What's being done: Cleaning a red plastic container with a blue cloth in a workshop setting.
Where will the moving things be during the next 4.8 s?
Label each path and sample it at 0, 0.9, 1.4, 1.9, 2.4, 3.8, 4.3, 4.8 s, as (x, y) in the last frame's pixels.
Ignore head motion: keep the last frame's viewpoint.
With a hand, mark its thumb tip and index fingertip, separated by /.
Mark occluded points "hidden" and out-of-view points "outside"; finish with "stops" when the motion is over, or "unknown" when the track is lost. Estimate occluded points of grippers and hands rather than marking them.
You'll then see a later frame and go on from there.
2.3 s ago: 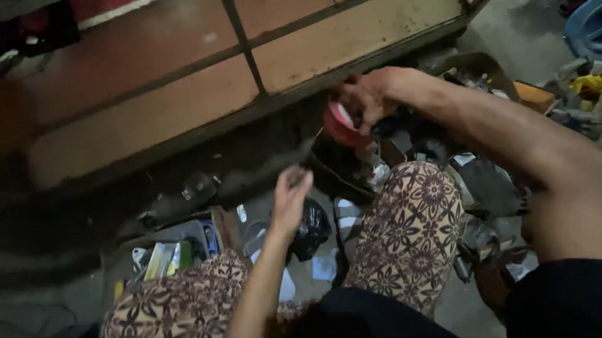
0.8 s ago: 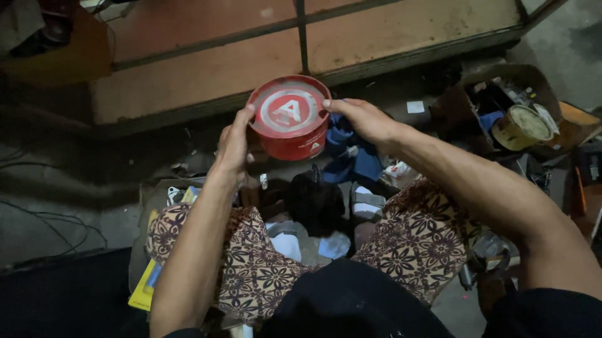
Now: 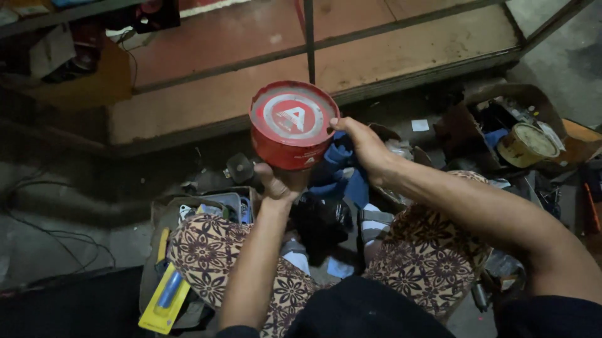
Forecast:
round red plastic container: (293, 125) (274, 126) (295, 143) (299, 148) (299, 171) (303, 160) (303, 167) (302, 158)
blue cloth: (340, 169) (372, 120) (431, 47) (341, 95) (301, 134) (287, 156) (299, 130) (321, 126)
left hand: (252, 170)/(275, 120) (245, 184)/(272, 154) (249, 155)/(285, 127) (263, 146)/(306, 130) (269, 146)/(306, 137) (265, 157)/(297, 141) (267, 152)/(297, 134) (259, 162)/(285, 138)
right hand: (329, 121)/(328, 132) (390, 71)/(366, 88) (467, 41)/(495, 46) (315, 122)/(353, 66) (309, 159)/(300, 141) (318, 170)/(293, 177) (323, 150)/(301, 133) (330, 151)/(337, 138)

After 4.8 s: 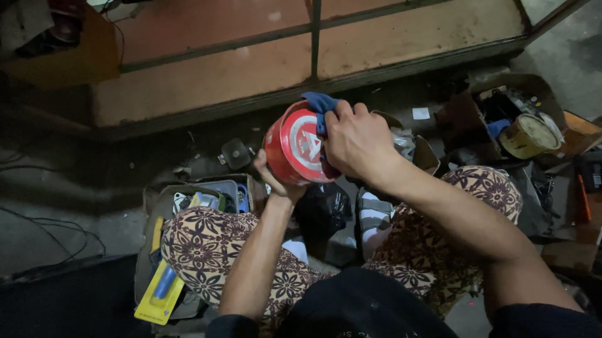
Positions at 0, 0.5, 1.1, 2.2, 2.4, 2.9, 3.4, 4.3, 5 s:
round red plastic container: (301, 144) (299, 147) (294, 146) (293, 152) (292, 151) (293, 148) (291, 145) (298, 157) (310, 157)
blue cloth: (322, 111) (339, 139) (333, 141) (331, 154) (332, 180) (327, 185) (306, 169) (348, 148) (346, 191)
left hand: (257, 147)/(283, 122) (257, 149)/(278, 117) (253, 147)/(273, 131) (247, 156)/(271, 130) (246, 155)/(270, 131) (246, 150)/(270, 129) (247, 147)/(271, 129) (243, 140)/(269, 127) (295, 160)/(277, 141)
right hand: (331, 137)/(339, 123) (346, 155)/(355, 151) (342, 170)/(347, 166) (337, 184)/(333, 178) (334, 191)/(318, 188) (322, 169)/(306, 149) (315, 189)/(305, 174) (326, 155)/(330, 146) (324, 159)/(341, 172)

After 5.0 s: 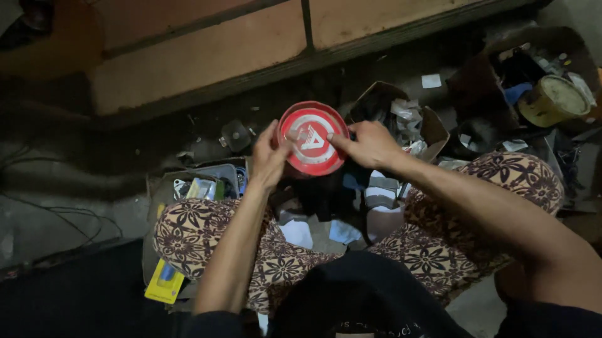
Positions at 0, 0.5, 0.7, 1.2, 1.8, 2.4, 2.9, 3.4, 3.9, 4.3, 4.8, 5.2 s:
round red plastic container: (313, 138) (286, 99) (269, 72) (275, 73) (249, 58) (266, 72) (261, 69) (254, 79) (254, 76) (274, 90) (279, 110) (263, 92)
blue cloth: (352, 174) (367, 118) (369, 103) (324, 125) (321, 122) (289, 61) (305, 72) (320, 82) (298, 147) (308, 72) (295, 88) (298, 119)
left hand: (296, 142)/(278, 122) (285, 125)/(238, 67) (278, 105)/(227, 54) (295, 117)/(252, 79) (256, 87)/(201, 56) (268, 104)/(216, 53) (274, 92)/(214, 58) (260, 90)/(187, 60) (257, 92)/(188, 63) (279, 104)/(220, 58) (274, 118)/(218, 72) (259, 101)/(190, 67)
right hand: (327, 140)/(347, 152) (352, 96)/(356, 88) (358, 85)/(360, 81) (314, 139)/(314, 114) (316, 136)/(321, 98) (308, 91)/(291, 56) (307, 95)/(312, 52) (319, 92)/(318, 63) (291, 122)/(286, 108) (302, 87)/(306, 63) (307, 112)/(293, 77) (305, 143)/(302, 125)

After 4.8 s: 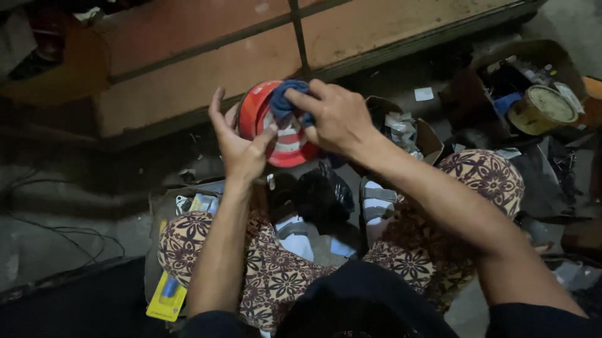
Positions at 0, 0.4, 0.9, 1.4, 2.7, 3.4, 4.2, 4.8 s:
round red plastic container: (277, 123) (261, 107) (292, 109) (292, 113) (231, 94) (260, 97) (241, 100) (286, 114)
blue cloth: (291, 101) (296, 131) (277, 134) (284, 151) (308, 139) (289, 146) (323, 105) (338, 121)
left hand: (273, 131)/(219, 91) (258, 115)/(194, 88) (251, 104)/(225, 94) (265, 115)/(226, 96) (254, 129)/(190, 130) (269, 182)/(209, 151) (219, 115)/(167, 111) (231, 121)/(258, 113)
right hand: (304, 123)/(288, 92) (303, 153)/(300, 136) (294, 162)/(266, 132) (293, 164)/(279, 153) (318, 132)/(305, 120) (277, 152)/(270, 128) (338, 75)/(330, 80) (329, 94)/(329, 97)

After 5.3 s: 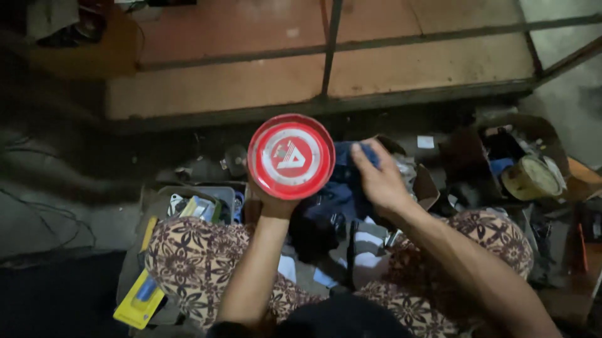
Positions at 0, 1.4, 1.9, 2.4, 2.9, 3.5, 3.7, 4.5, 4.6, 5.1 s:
round red plastic container: (292, 157) (310, 170) (313, 167) (313, 175) (319, 175) (319, 174) (320, 179) (315, 177) stops
blue cloth: (346, 178) (322, 162) (343, 151) (325, 159) (328, 167) (345, 163) (348, 171) (348, 171) (348, 174) (347, 201)
left hand: (262, 155)/(288, 135) (280, 158)/(304, 143) (279, 157)/(304, 144) (283, 157)/(307, 142) (288, 159)/(311, 148) (281, 166)/(301, 142) (281, 172)/(301, 146) (280, 174)/(291, 149) (277, 174)/(291, 148) (271, 175)/(290, 158)
right hand: (354, 151)/(352, 153) (328, 165)/(324, 148) (355, 153)/(352, 133) (328, 168)/(323, 147) (331, 183)/(321, 159) (342, 176)/(359, 162) (346, 176)/(362, 167) (343, 180)/(359, 175) (345, 179)/(363, 179) (340, 213)/(351, 212)

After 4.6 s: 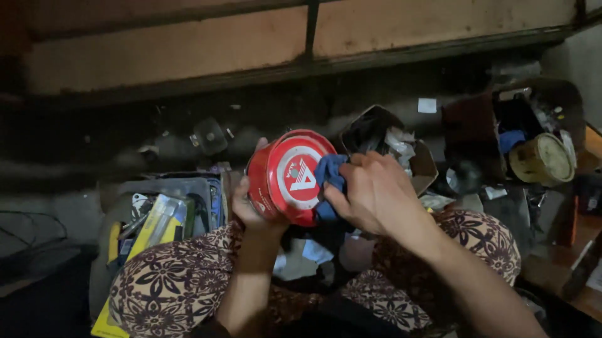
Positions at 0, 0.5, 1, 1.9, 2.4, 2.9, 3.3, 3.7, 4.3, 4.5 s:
round red plastic container: (293, 178) (295, 172) (292, 190) (296, 213) (281, 194) (271, 194) (260, 176) (254, 180) (267, 193) (293, 199)
blue cloth: (330, 181) (323, 242) (300, 261) (322, 139) (336, 174) (290, 260) (455, 136) (335, 219) (327, 164) (371, 158)
left hand: (245, 182)/(262, 142) (240, 178)/(263, 152) (233, 184)/(263, 163) (246, 188)/(260, 172) (226, 198)/(236, 165) (235, 190)/(251, 152) (210, 192)/(243, 152) (213, 201)/(248, 159) (197, 216)/(234, 170) (222, 200)/(245, 165)
right hand: (326, 192)/(349, 186) (314, 261)/(329, 252) (301, 282)/(305, 273) (335, 146)/(322, 130) (352, 197)/(363, 186) (288, 227)/(296, 228) (575, 102)/(549, 83) (378, 236)/(361, 231) (344, 161)/(334, 154) (400, 143)/(364, 183)

